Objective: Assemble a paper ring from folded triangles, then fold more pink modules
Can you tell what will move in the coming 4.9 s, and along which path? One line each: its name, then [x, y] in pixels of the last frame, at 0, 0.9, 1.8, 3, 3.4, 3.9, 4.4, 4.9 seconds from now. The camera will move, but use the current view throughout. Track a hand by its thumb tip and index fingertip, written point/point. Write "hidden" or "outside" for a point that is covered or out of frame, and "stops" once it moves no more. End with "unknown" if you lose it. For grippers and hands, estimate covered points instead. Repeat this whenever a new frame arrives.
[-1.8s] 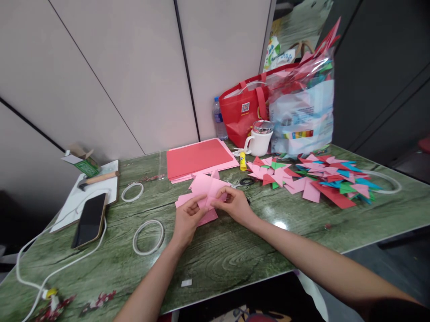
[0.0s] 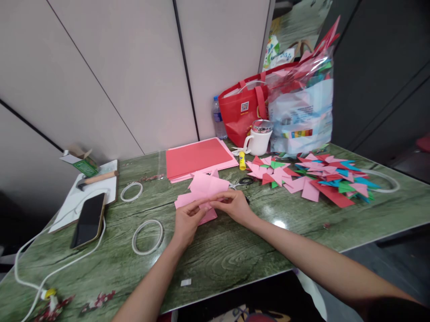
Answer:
pink folded origami paper: [208, 189] [208, 190] [204, 188] [204, 192] [204, 199] stops
left hand: [211, 209]/[209, 199] [210, 209]/[208, 200] [206, 206]/[202, 198] [199, 200]/[196, 190] [198, 203]/[197, 189] [197, 202]/[196, 191] [197, 202]/[195, 190] [202, 206]/[198, 189]
right hand: [210, 203]/[210, 201] [209, 204]/[209, 202] [216, 202]/[216, 192] [213, 202]/[204, 193] [210, 210]/[203, 206] [207, 218]/[207, 212] stops

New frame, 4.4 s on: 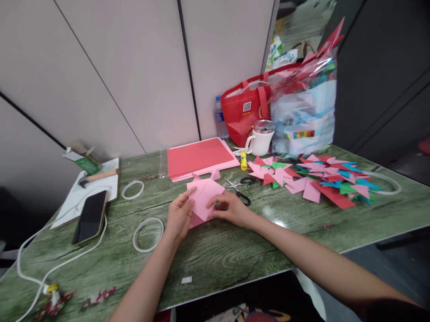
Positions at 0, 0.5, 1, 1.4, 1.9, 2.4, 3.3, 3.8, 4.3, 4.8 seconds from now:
left hand: [199, 200]/[197, 188] [204, 204]/[199, 188] [206, 203]/[201, 188] [206, 204]/[201, 190] [206, 204]/[201, 190] [208, 205]/[201, 189] [210, 207]/[201, 188] [207, 204]/[201, 189] [203, 200]/[200, 190] [209, 202]/[206, 209]
right hand: [208, 216]/[207, 210] [208, 215]/[208, 211] [211, 201]/[214, 201] [211, 202]/[213, 201] stops

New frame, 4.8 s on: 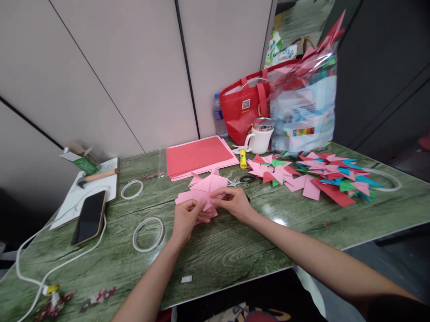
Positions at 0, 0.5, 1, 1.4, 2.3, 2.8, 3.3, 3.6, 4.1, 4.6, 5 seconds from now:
left hand: [208, 201]/[205, 208] [210, 202]/[205, 210] [210, 203]/[206, 207] [209, 202]/[207, 206] [209, 199]/[204, 204] [205, 196]/[198, 193] [210, 202]/[205, 191] stops

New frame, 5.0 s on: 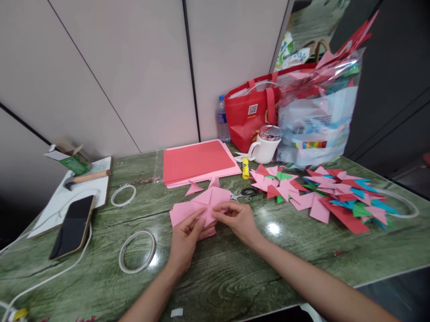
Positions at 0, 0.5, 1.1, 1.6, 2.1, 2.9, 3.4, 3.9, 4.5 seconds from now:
left hand: [206, 220]/[206, 208] [210, 225]/[207, 211] [215, 229]/[210, 211] [208, 222]/[208, 210] [213, 227]/[209, 209] [213, 226]/[211, 219] [209, 224]/[206, 214] [209, 224]/[205, 211] [206, 222]/[203, 213]
right hand: [213, 214]/[213, 211] [212, 216]/[213, 213] [212, 213]/[213, 214] [211, 218]/[212, 212] [211, 219]/[212, 212] [211, 218]/[212, 212] [214, 215]/[217, 198] [220, 203]/[222, 195] [216, 210]/[219, 197]

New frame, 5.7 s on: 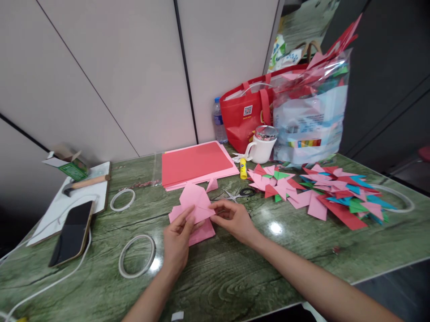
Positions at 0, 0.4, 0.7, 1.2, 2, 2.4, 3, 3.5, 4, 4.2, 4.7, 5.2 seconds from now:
left hand: [196, 217]/[193, 207] [198, 219]/[194, 206] [201, 221]/[197, 207] [202, 222]/[199, 206] [202, 223]/[200, 207] [201, 224]/[201, 208] [206, 224]/[201, 209] [207, 227]/[206, 218] [206, 226]/[205, 218] [205, 226]/[203, 217] [203, 224]/[200, 213] [201, 222]/[198, 213]
right hand: [211, 219]/[209, 210] [209, 219]/[210, 212] [209, 217]/[213, 218] [208, 220]/[214, 218] [208, 231]/[208, 227] [209, 220]/[214, 222] [208, 221]/[214, 218] [208, 222]/[213, 216] [208, 221]/[212, 217] [208, 222]/[212, 215] [210, 221]/[217, 209] [210, 216]/[213, 213]

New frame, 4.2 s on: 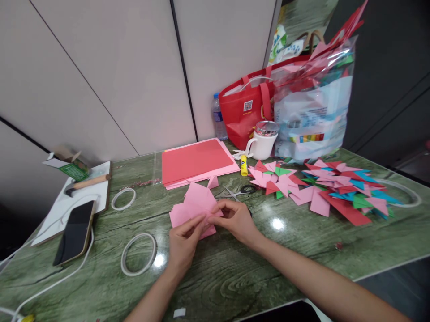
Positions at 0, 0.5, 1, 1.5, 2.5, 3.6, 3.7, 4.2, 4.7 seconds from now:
pink folded origami paper: [202, 202] [198, 203] [196, 202] [196, 202] [194, 207] [194, 208] [197, 210] stops
right hand: [208, 220]/[213, 213] [210, 219]/[218, 207] [210, 214]/[213, 211] [210, 213]/[210, 211] [210, 216]/[210, 210] [211, 217]/[212, 201] [210, 223]/[211, 200] [213, 218]/[211, 199] [208, 223]/[208, 207]

